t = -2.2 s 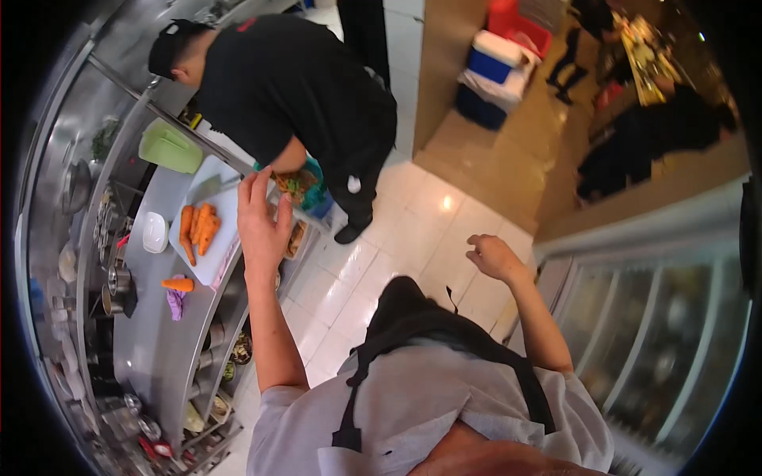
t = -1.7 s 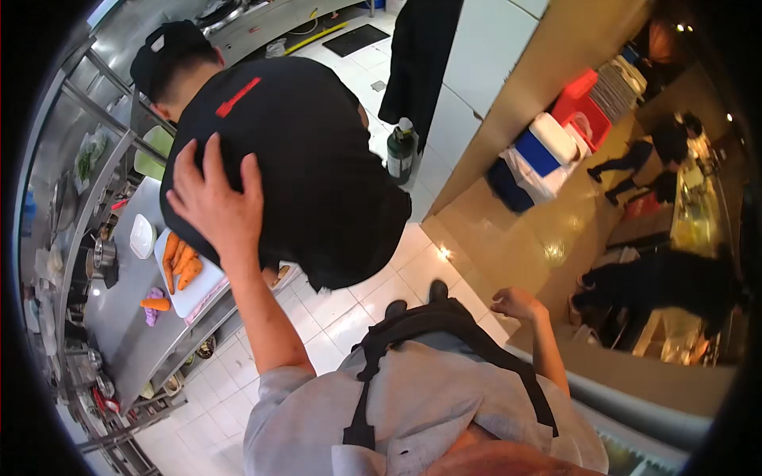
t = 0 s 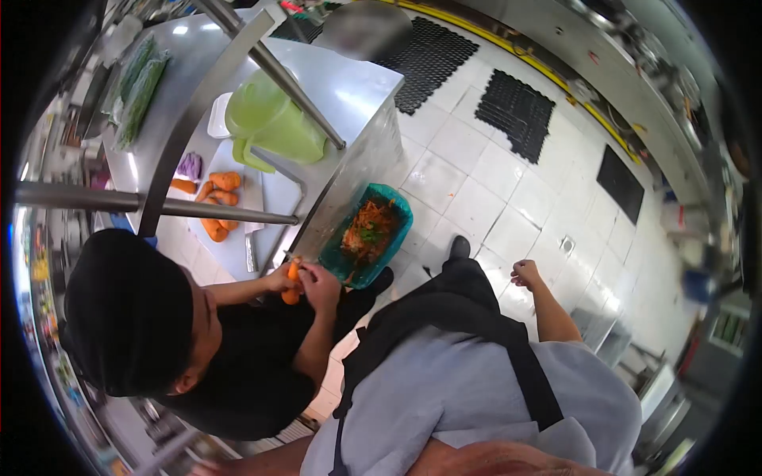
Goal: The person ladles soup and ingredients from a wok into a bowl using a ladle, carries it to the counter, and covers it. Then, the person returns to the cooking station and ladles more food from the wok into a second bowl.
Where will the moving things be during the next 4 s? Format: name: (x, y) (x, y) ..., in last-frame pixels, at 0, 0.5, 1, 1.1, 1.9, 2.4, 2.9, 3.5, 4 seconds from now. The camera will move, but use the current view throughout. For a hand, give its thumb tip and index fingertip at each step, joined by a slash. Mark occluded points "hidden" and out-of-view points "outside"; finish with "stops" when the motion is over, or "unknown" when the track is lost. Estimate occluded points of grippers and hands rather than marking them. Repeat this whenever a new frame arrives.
white square bowl: (220, 115) (220, 115) (225, 118) (223, 118) outside outside outside outside outside
left hand: (289, 285)/(280, 278) (378, 49)/(381, 51) (249, 122)/(239, 123) (245, 120)/(241, 125) outside outside outside outside outside
right hand: (514, 266)/(512, 267) (465, 69)/(463, 72) (557, 132)/(561, 138) (553, 113)/(557, 118) outside outside outside outside outside

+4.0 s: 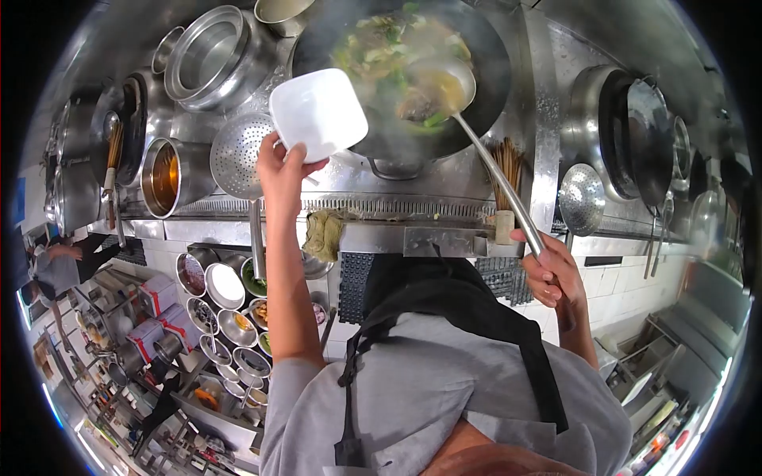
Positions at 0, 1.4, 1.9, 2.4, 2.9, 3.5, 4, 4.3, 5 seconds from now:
white square bowl: (318, 114) (341, 101) (287, 167) (291, 183) (292, 172) (298, 166) (302, 172) (304, 179) (304, 193)
long steel ladle with wooden grip: (486, 158) (509, 141) (497, 158) (444, 125) (478, 116) (467, 150) (475, 155) (458, 162) (454, 175)
left hand: (301, 144)/(292, 132) (312, 130)/(314, 121) (271, 201)/(273, 188) (276, 221)/(277, 204) (273, 207)/(277, 192) (278, 202)/(281, 188) (281, 207)/(284, 196) (283, 214)/(287, 201) (290, 229)/(290, 215)
right hand: (543, 251)/(517, 236) (539, 254)/(536, 216) (540, 252)/(532, 218) (474, 192)/(463, 173) (506, 196)/(499, 169) (495, 220)/(481, 202) (507, 236)/(495, 214) (492, 235)/(479, 214) (491, 247)/(479, 228)

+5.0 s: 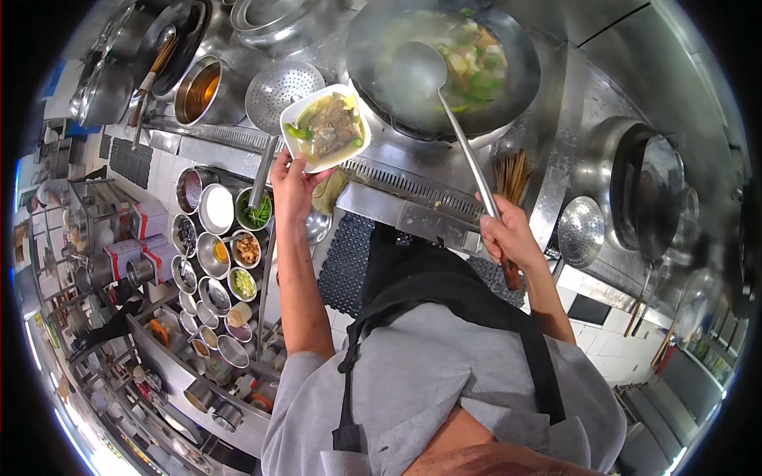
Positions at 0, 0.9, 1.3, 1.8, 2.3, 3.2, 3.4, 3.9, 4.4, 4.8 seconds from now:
white square bowl: (325, 127) (325, 124) (316, 119) (312, 115) (310, 113) (341, 99) (354, 95) (380, 87) (385, 88) (389, 89)
long steel ladle with wooden grip: (464, 144) (450, 128) (442, 117) (442, 115) (511, 144) (498, 152) (506, 150) (497, 136) (475, 139) (499, 126)
left hand: (302, 153)/(305, 143) (303, 149)/(307, 142) (295, 143)/(299, 136) (290, 138)/(295, 132) (287, 136)/(291, 129) (314, 123)/(317, 115) (325, 117)/(328, 109) (353, 104)/(356, 96) (356, 109)/(357, 100) (359, 108)/(361, 101)
right hand: (483, 220)/(477, 202) (460, 194)/(461, 196) (447, 181)/(444, 174) (464, 171)/(447, 161) (532, 222)/(520, 204) (531, 227)/(512, 208) (544, 231)/(522, 213) (559, 248)/(524, 224) (511, 249)/(498, 215) (533, 235)/(512, 202)

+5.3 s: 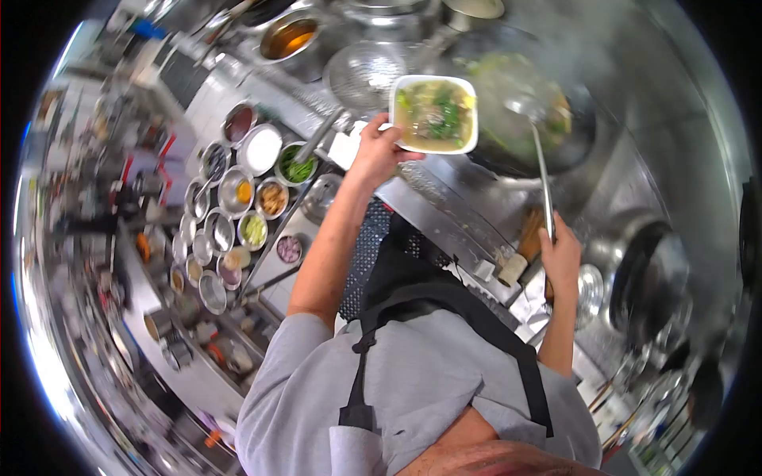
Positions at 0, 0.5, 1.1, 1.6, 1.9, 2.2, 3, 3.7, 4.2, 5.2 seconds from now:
white square bowl: (433, 114) (324, 169) (215, 258) (184, 299) (165, 312) (152, 307) (120, 276) (111, 212) (111, 152) (105, 91)
long steel ladle with wooden grip: (542, 164) (538, 187) stops
left hand: (401, 126)/(405, 116) (300, 191)/(308, 179) (210, 281)/(217, 267) (262, 393)/(266, 388) (217, 409)/(220, 403) (183, 395)/(185, 389) (144, 384)/(145, 380) (104, 291)/(109, 288) (97, 217)/(100, 214) (146, 174)/(149, 176)
right hand: (546, 230)/(555, 212) (372, 177)/(363, 170) (248, 243)/(244, 245) (194, 281)/(198, 282) (173, 297)/(178, 297) (159, 294)/(163, 294) (125, 263)/(130, 265) (114, 202)/(117, 203) (120, 142)/(122, 145) (113, 82)/(115, 83)

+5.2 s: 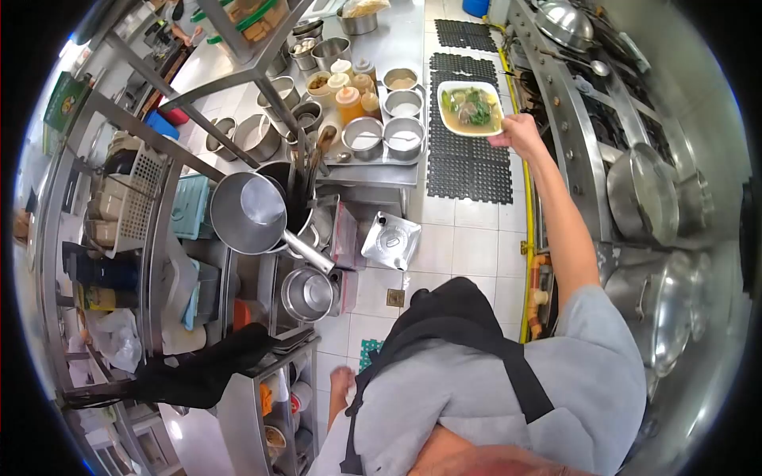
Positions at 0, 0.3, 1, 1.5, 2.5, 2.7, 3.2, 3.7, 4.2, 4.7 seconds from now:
white square bowl: (470, 108) (432, 51) (387, 54) (375, 56) hidden hidden hidden hidden hidden hidden
left hand: (350, 371)/(349, 368) (344, 329)/(338, 325) (425, 363)/(420, 364) (463, 392)/(469, 391) outside outside outside outside outside outside
right hand: (500, 121)/(492, 123) (454, 58)/(449, 62) (400, 54)/(401, 60) (438, 45)/(425, 53) (251, 468)/(248, 463) outside outside outside outside outside

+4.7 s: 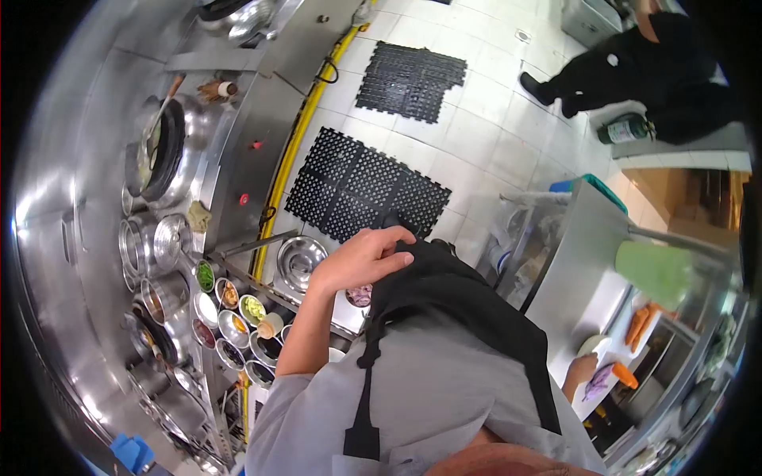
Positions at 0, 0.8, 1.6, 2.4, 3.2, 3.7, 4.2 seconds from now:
white square bowl: (593, 351) (351, 41) (169, 205) (165, 226) (161, 219) (161, 224) (147, 211)
long steel ladle with wooden grip: (161, 113) (161, 113) (150, 124) (136, 144) (137, 133) (149, 117) (144, 120)
left hand: (409, 259)/(410, 242) (258, 85)/(288, 76) (151, 219)/(159, 213) (143, 234)/(154, 230) (140, 226)/(150, 221) (140, 230)/(149, 225) (128, 218)/(137, 216)
right hand: (588, 359)/(590, 358) (341, 73)/(335, 68) (171, 107)/(167, 101) (145, 134)/(149, 138) (147, 116)/(154, 120) (160, 93)/(165, 99) (152, 97)/(161, 103)

